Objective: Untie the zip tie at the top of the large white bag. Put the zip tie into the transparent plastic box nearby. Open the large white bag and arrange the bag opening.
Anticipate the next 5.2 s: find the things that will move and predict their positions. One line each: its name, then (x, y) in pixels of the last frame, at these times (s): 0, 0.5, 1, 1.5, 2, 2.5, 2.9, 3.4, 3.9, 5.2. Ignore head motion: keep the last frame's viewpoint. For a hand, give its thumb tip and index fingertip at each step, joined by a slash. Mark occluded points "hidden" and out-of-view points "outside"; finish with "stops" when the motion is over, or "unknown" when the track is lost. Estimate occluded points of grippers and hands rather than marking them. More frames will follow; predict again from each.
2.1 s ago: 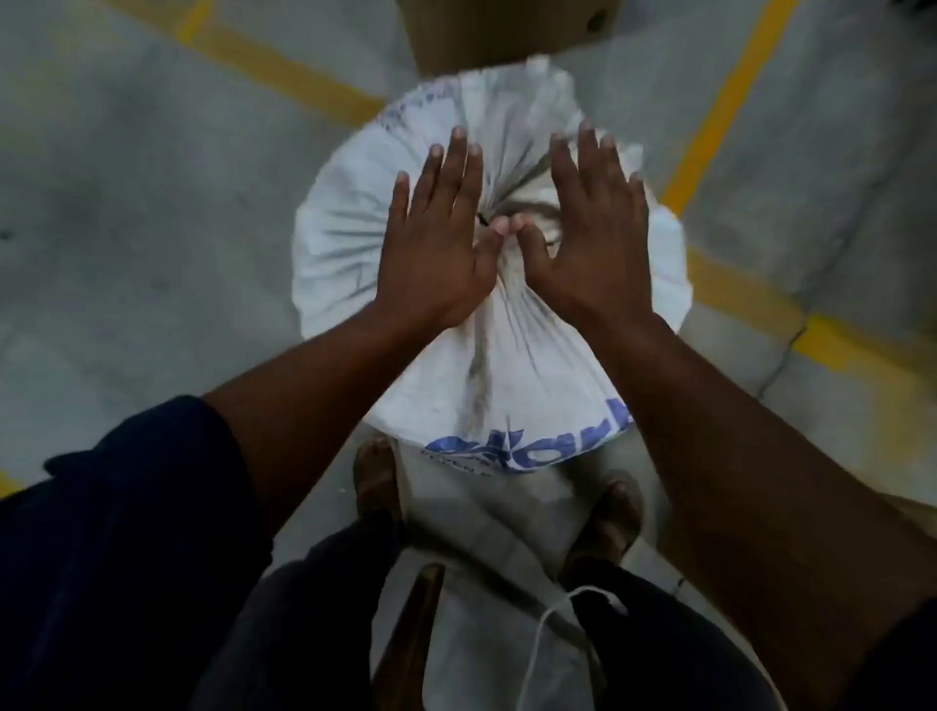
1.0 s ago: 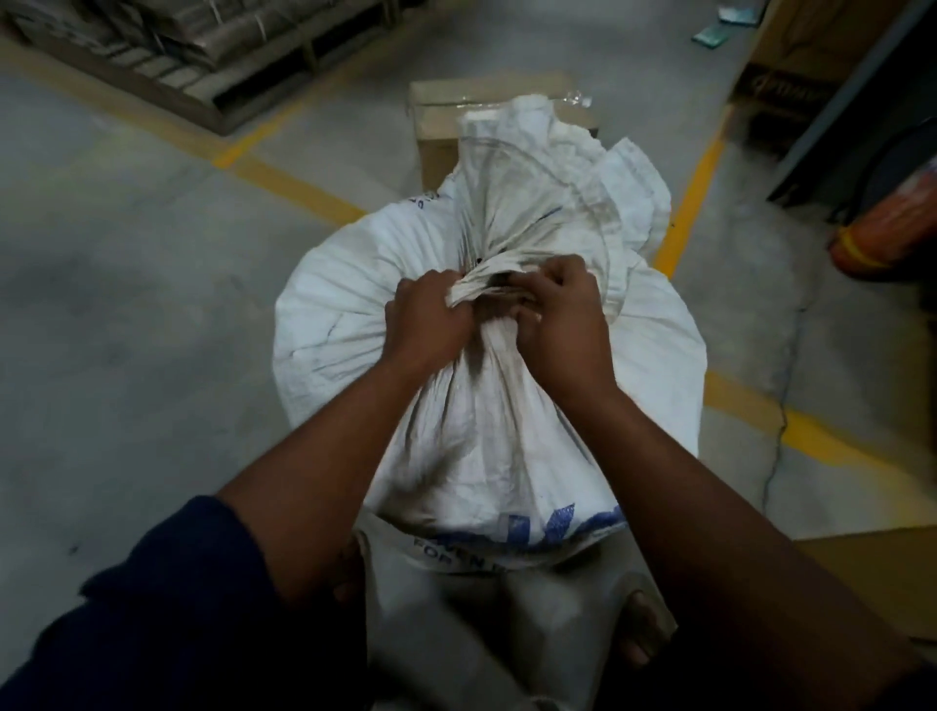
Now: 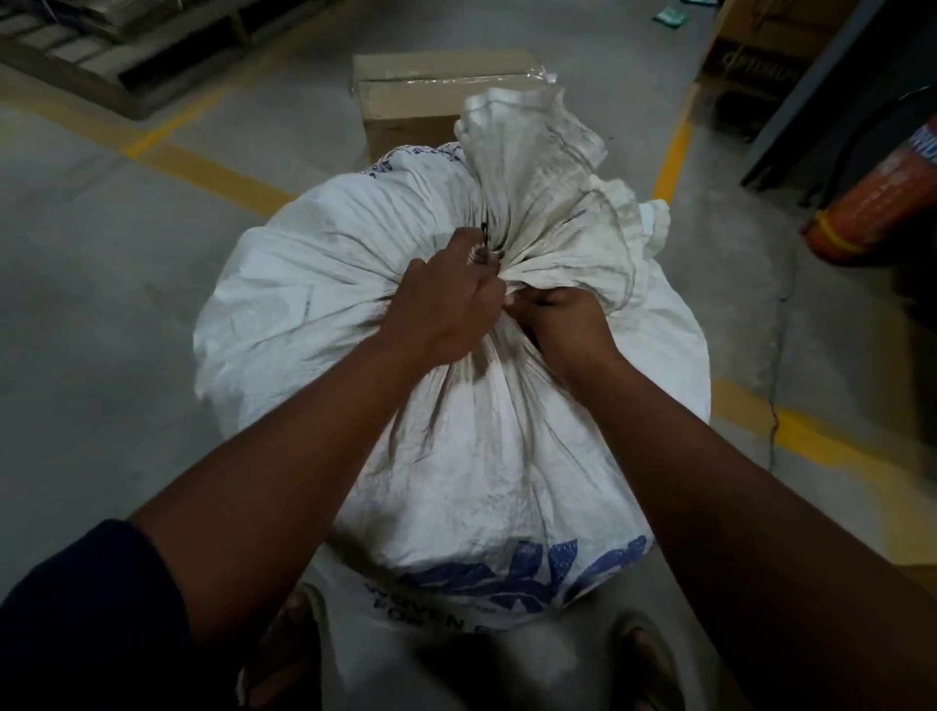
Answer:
large white woven bag: (461, 374) (461, 370) (460, 363) (455, 373) (445, 376) (486, 386) stops
black zip tie: (486, 240) (519, 249) (554, 258) (594, 267) (608, 281) (863, 341) outside hidden hidden hidden
left hand: (498, 279)/(494, 281) (487, 252)/(477, 264) (514, 233)/(504, 243) (560, 294)/(584, 252) (561, 292)/(569, 259) (766, 437)/(736, 222) unknown
right hand: (501, 302)/(500, 309) (514, 288)/(516, 303) (553, 301)/(541, 297) (627, 273)/(618, 285) (660, 295)/(654, 295) outside unknown

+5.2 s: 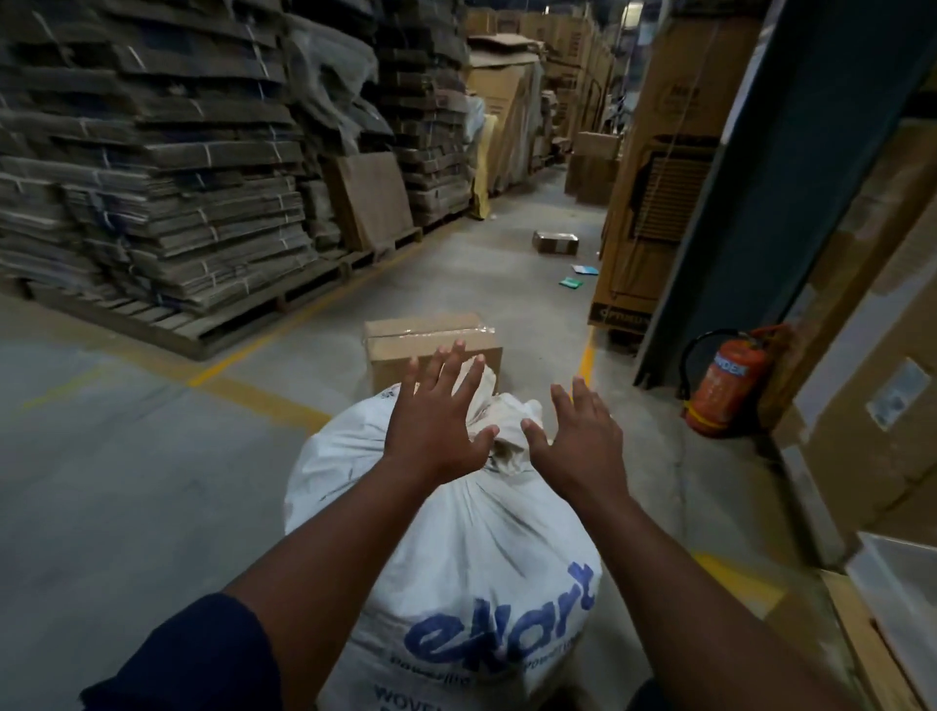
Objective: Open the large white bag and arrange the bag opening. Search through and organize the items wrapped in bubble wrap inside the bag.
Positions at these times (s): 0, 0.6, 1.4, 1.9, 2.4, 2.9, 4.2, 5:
large white woven bag: (454, 535) (449, 511) (444, 525) (446, 520) (444, 529) (453, 538) (439, 522) (433, 545)
left hand: (495, 427)/(478, 354) (456, 459)/(459, 400) (428, 450)/(422, 461) (405, 466)/(426, 409) (432, 496)/(424, 453) (338, 554)/(333, 525) (352, 583)/(390, 509) (351, 601)/(361, 511)
right hand: (528, 422)/(555, 387) (495, 447)/(513, 410) (462, 524)/(459, 491) (483, 472)/(510, 427) (481, 502)/(475, 468) (519, 557)/(518, 548) (484, 570)/(462, 537) (537, 598)/(540, 569)

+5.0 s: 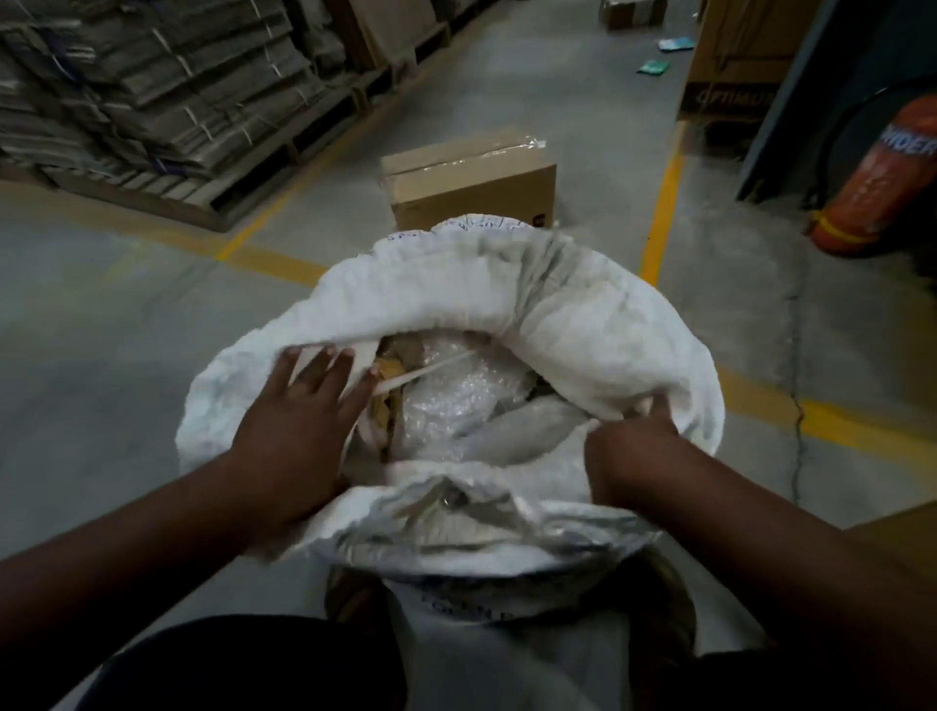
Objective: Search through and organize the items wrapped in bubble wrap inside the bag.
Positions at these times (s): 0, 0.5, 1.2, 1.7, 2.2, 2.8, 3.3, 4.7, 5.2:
large white woven bag: (461, 418) (480, 393) (470, 384) (481, 406) (470, 401) (468, 390) (477, 399) (484, 393) (483, 392)
left hand: (348, 495)/(353, 387) (445, 345)/(417, 275) (400, 375)/(434, 300) (423, 321)/(432, 231) (414, 357)/(411, 299) (310, 376)/(305, 285) (454, 375)/(441, 275) (412, 375)/(387, 269) (433, 314)/(431, 259)
right hand: (595, 484)/(601, 444) (493, 448)/(482, 419) (483, 447)/(449, 379) (465, 545)/(454, 516) (519, 414)/(551, 317) (611, 357)/(691, 300) (488, 455)/(483, 346) (555, 380)/(614, 266) (492, 530)/(483, 496)

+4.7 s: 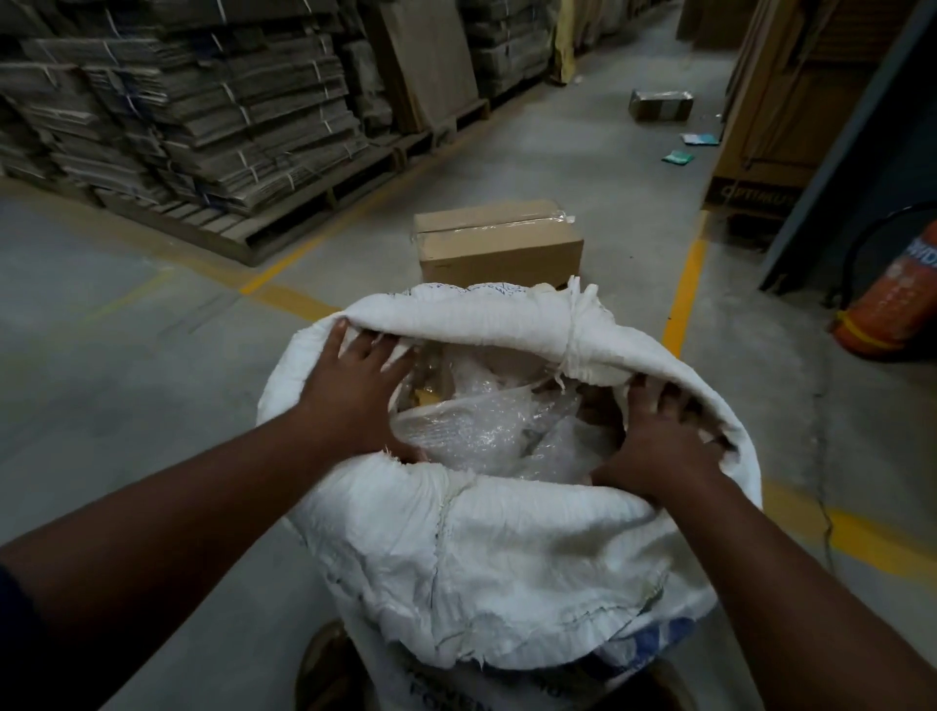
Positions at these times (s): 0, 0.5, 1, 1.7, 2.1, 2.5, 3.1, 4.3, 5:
large white woven bag: (505, 484) (505, 485) (503, 478) (486, 495) (471, 487) (495, 497) (495, 490) (512, 648) (499, 545)
left hand: (431, 457)/(417, 340) (458, 391)/(462, 333) (435, 345)/(439, 298) (363, 508)/(365, 411) unknown
right hand: (581, 477)/(651, 363) (506, 657)/(495, 607) (491, 620)/(466, 587) (565, 472)/(618, 360) (604, 464)/(661, 388) (506, 542)/(507, 415) (563, 665)/(516, 506) (550, 647)/(572, 609) (550, 436)/(604, 350)

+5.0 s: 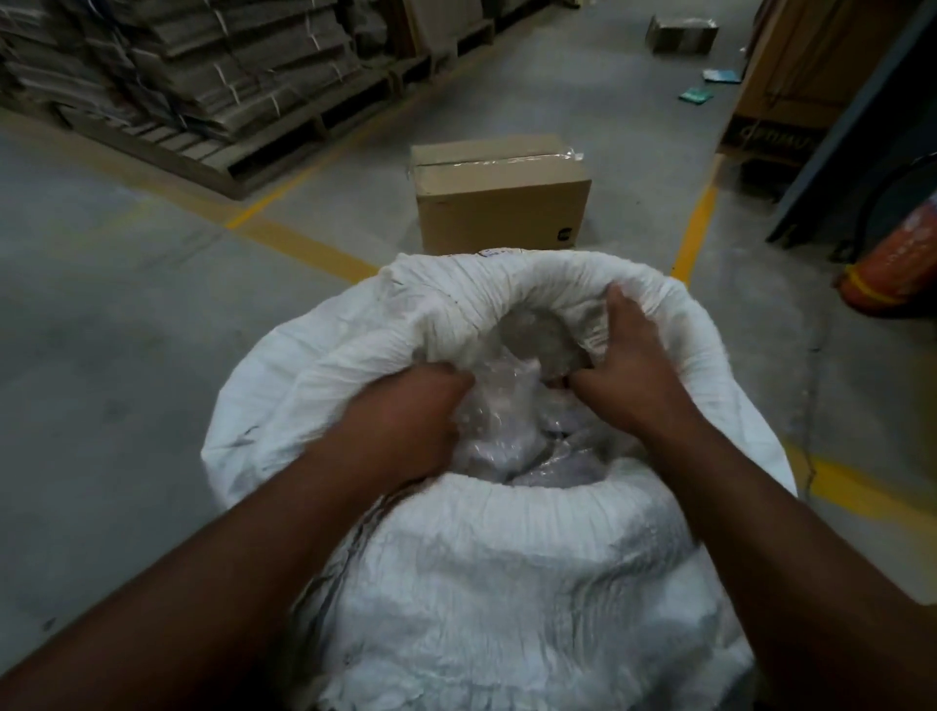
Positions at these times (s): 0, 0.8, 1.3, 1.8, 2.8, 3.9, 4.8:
large white woven bag: (498, 476) (496, 482) (483, 480) (485, 500) (493, 479) (499, 473) (478, 497)
left hand: (450, 423)/(467, 393) (510, 424)/(525, 358) (424, 456)/(376, 311) (410, 532)/(389, 351) (425, 371)/(397, 284) (432, 306)/(445, 226) (317, 484)/(323, 364)
right hand: (554, 370)/(616, 283) (507, 441)/(568, 282) (582, 467)/(645, 335) (581, 586)/(568, 448) (509, 418)/(574, 301) (448, 575)/(465, 476) (598, 465)/(666, 371)

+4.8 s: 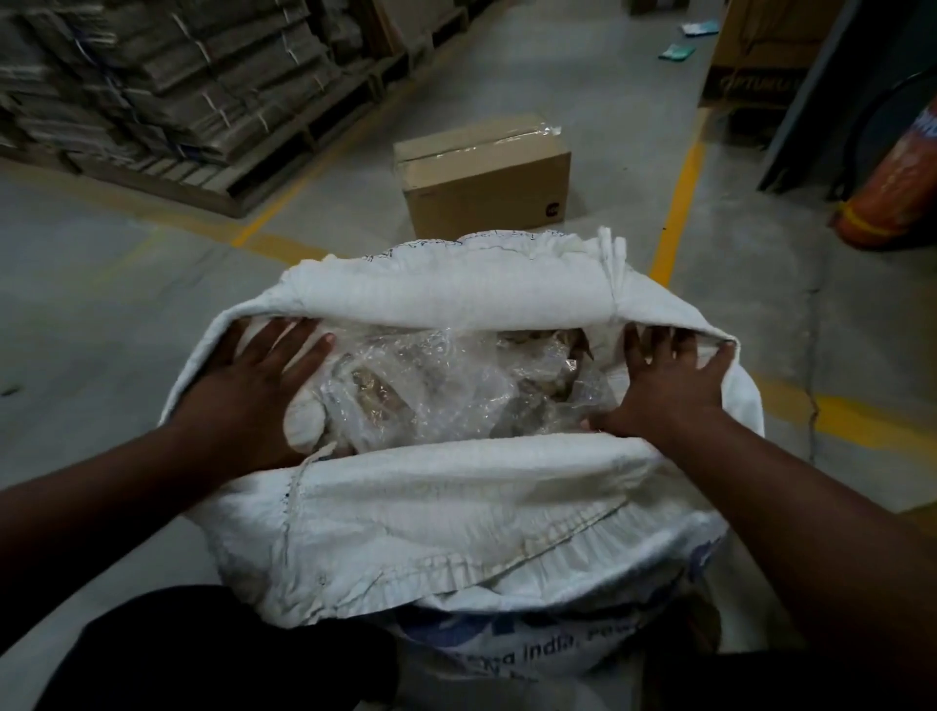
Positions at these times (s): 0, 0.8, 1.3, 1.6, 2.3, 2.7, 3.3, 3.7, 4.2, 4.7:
large white woven bag: (468, 447) (492, 434) (486, 447) (489, 454) (483, 459) (476, 442) (475, 417) (477, 412) (476, 404) (472, 416)
left hand: (324, 447)/(320, 344) (414, 354)/(392, 272) (418, 476)/(386, 330) (417, 520)/(426, 465) (395, 405)/(416, 375) (404, 426)/(366, 322) (430, 341)/(434, 335) (420, 356)/(397, 280) (440, 368)/(405, 266) (412, 537)/(387, 414)
right hand: (577, 410)/(635, 318) (552, 395)/(599, 307) (526, 547)/(555, 413) (508, 512)/(531, 452) (546, 440)/(556, 403) (587, 412)/(619, 292) (534, 367)/(528, 302) (558, 362)/(592, 270) (555, 355)/(575, 305) (573, 489)/(570, 370)

